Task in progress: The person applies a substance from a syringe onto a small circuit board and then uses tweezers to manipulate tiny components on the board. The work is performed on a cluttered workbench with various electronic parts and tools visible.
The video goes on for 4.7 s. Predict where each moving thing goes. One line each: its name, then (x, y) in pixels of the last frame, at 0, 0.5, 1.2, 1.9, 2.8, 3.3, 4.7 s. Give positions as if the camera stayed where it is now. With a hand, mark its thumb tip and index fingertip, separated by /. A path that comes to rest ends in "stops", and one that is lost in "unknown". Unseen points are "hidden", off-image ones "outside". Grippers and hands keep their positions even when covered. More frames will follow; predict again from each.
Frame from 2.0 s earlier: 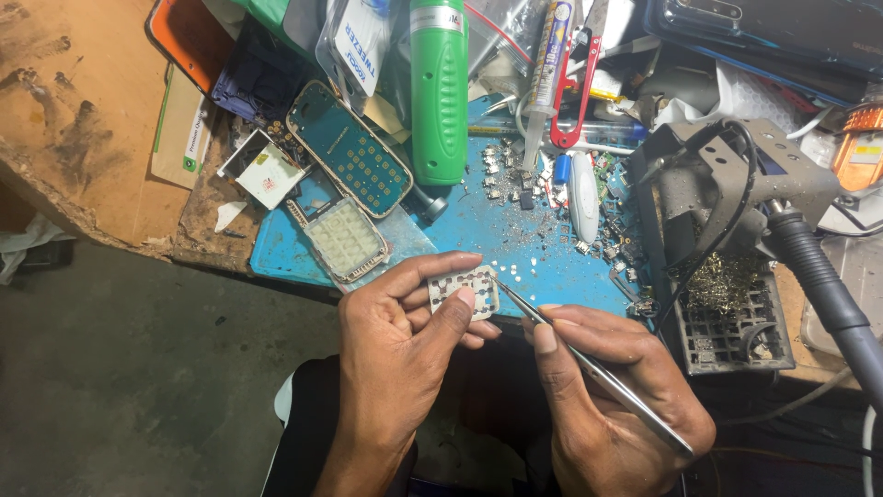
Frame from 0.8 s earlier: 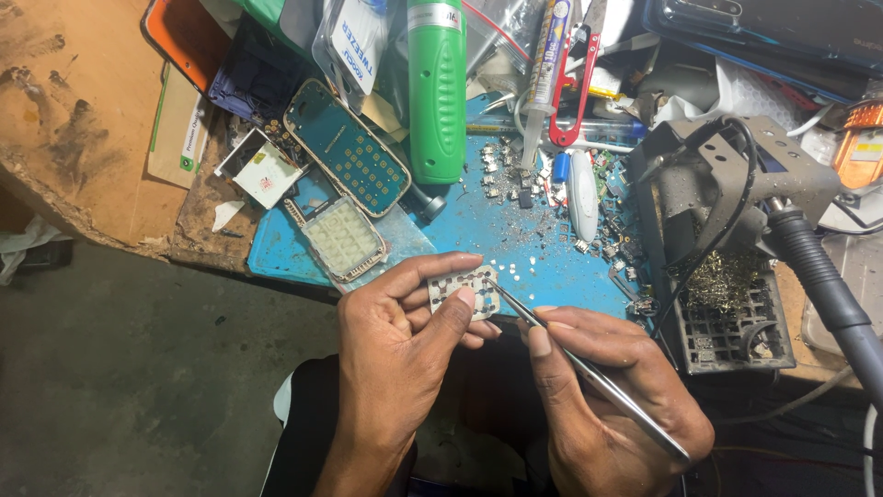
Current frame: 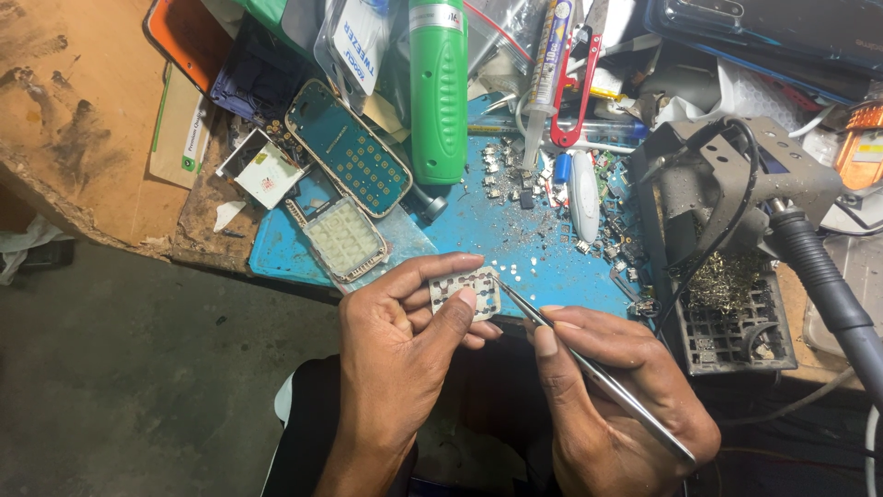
right hand: (549, 333)/(564, 330) (549, 334)/(564, 330) (541, 337)/(556, 332) (543, 341)/(556, 331) (544, 340)/(561, 334) (540, 338)/(556, 331) (567, 330)/(575, 330)

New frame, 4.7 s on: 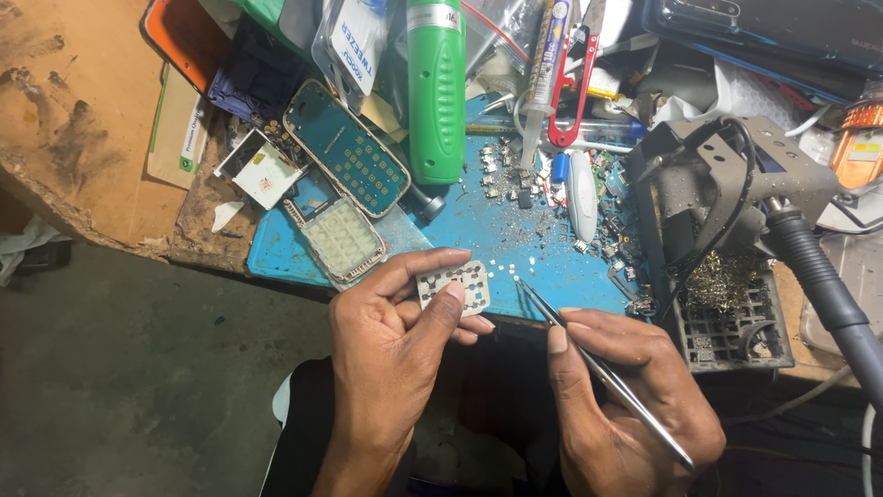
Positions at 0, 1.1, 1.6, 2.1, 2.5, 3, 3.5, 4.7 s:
metal tweezers: (604, 373) (602, 373) (603, 375) (578, 383) (574, 374) (576, 374) (568, 379) (573, 389)
right hand: (565, 331)/(574, 331) (563, 334)/(572, 333) (562, 336)/(575, 333) (527, 339)/(546, 339) (528, 339)/(544, 333) (530, 339)/(544, 331) (521, 342)/(536, 334) (526, 350)/(544, 345)

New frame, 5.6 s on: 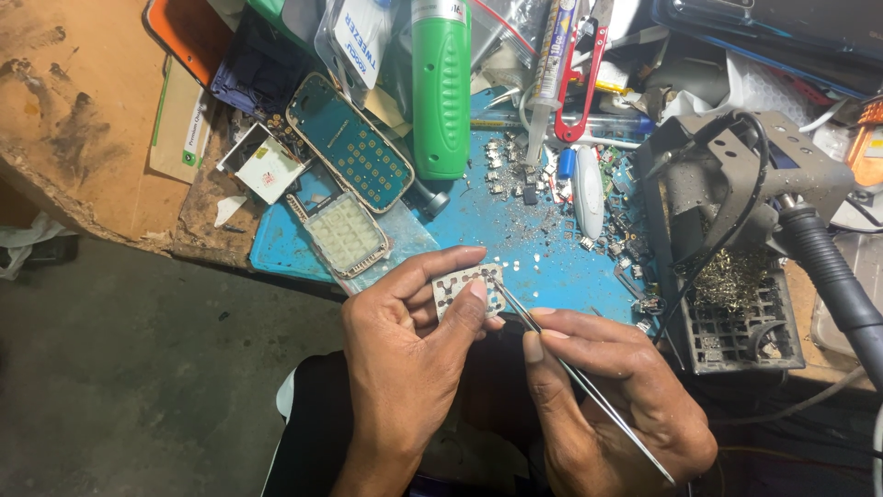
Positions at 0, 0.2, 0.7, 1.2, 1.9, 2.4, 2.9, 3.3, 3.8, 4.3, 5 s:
metal tweezers: (584, 381) (590, 386) (589, 385) (584, 383) (577, 380) (592, 385) (590, 384) (593, 382) (605, 375) (604, 371) (609, 361)

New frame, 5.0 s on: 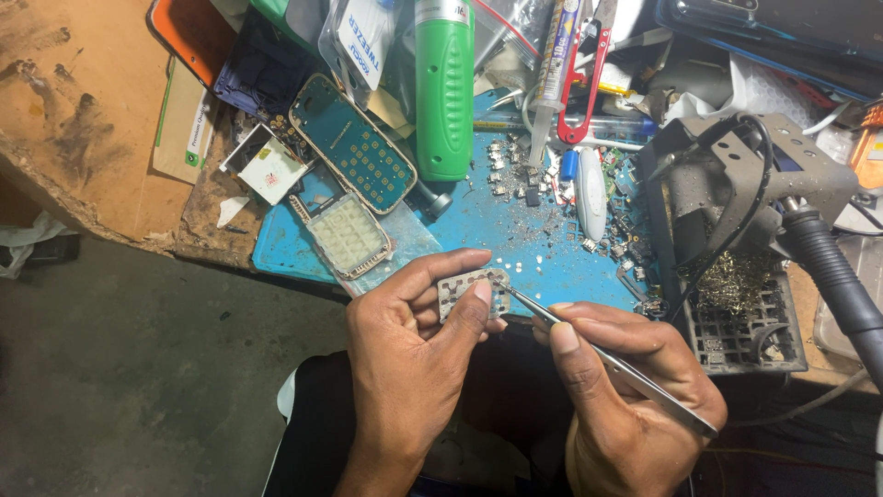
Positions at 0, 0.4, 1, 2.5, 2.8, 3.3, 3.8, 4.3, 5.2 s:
metal tweezers: (608, 359) (614, 355) (609, 358) (608, 360) (609, 363) (606, 366) (610, 369) (595, 373) (600, 380)
left hand: (488, 284)/(487, 255) (487, 287)/(486, 256) (488, 287)/(487, 254) (480, 278)/(478, 248) (487, 287)/(474, 246) (480, 283)/(458, 241) stops
right hand: (567, 333)/(584, 327) (574, 332)/(590, 324) (565, 333)/(583, 324) (564, 334)/(580, 329) (563, 332)/(579, 326) (559, 331)/(575, 326) (563, 332)/(578, 329) (550, 340)/(565, 337) (551, 343)/(565, 340)

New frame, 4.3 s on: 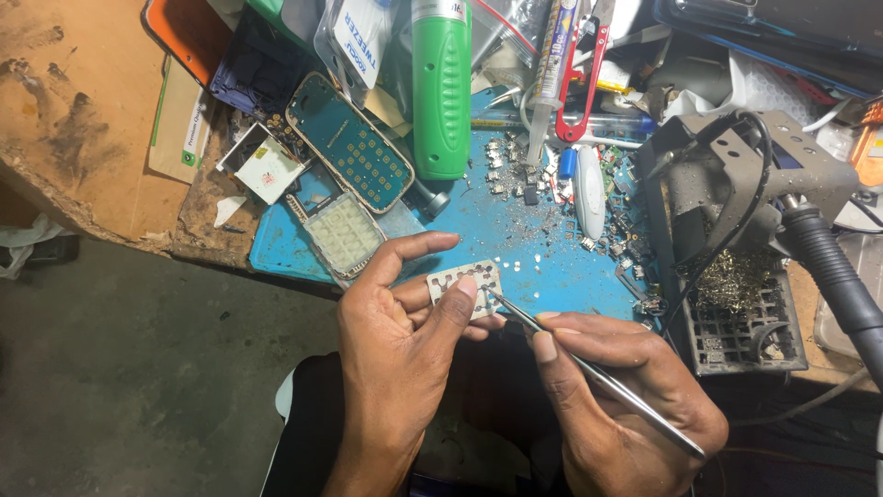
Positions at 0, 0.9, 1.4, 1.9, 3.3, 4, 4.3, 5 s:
left hand: (474, 277)/(457, 237) (474, 276)/(457, 236) (475, 277)/(467, 247) (483, 287)/(485, 265) stops

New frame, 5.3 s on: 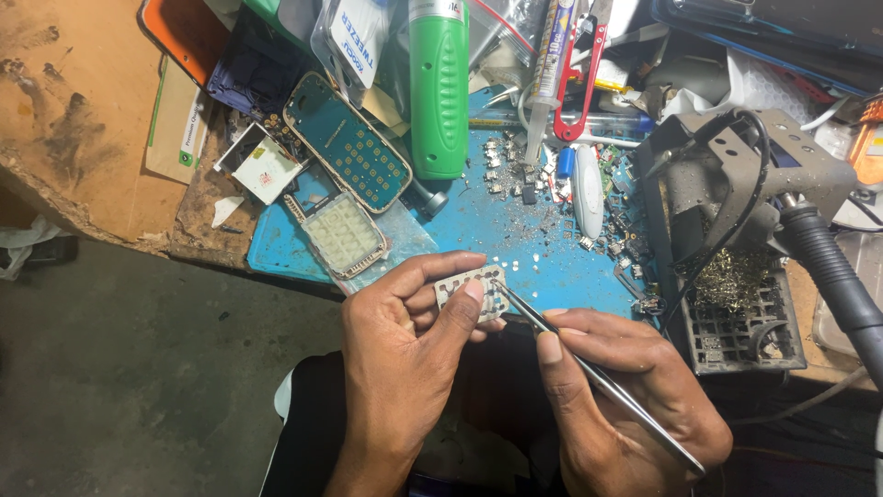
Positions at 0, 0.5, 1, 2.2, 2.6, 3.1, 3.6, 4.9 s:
white keypad dome sheet: (472, 294) (472, 294) (471, 294) (471, 294) (472, 295) (470, 295) (463, 288) (451, 263)
left hand: (482, 283)/(484, 259) (481, 286)/(483, 261) (482, 284)/(483, 259) (482, 283)/(483, 262) (482, 284)/(483, 262) (479, 283)/(481, 262) (468, 274)/(468, 254) (427, 260)/(424, 234)

